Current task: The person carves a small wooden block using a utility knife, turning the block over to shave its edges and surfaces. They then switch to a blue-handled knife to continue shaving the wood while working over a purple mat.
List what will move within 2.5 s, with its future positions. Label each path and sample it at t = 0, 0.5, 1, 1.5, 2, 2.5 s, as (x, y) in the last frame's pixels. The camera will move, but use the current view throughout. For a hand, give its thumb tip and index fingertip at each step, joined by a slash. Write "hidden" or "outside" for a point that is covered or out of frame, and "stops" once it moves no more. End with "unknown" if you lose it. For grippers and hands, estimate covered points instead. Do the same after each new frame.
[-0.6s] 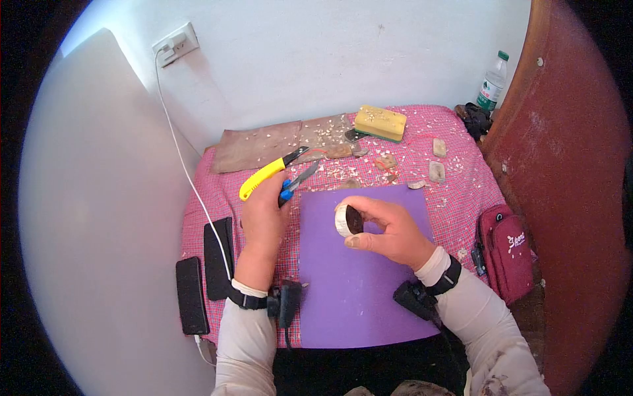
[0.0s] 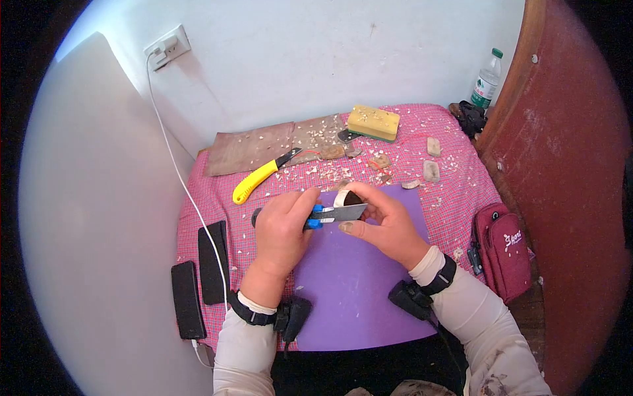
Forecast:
blue-handled utility knife: (314, 216) (282, 195) (306, 209) (327, 223) (331, 225) (334, 226)
small round wooden block: (347, 201) (341, 223) (363, 208) (356, 208) (364, 209) (364, 209)
left hand: (311, 214)/(317, 191) (282, 204)/(282, 179) (304, 213)/(307, 188) (319, 224)/(329, 200) (322, 225)/(332, 201) (329, 225)/(332, 211)
right hand: (343, 230)/(343, 190) (340, 248)/(333, 207) (346, 219)/(344, 203) (348, 224)/(346, 203) (348, 222)/(355, 210) (352, 215)/(360, 211)

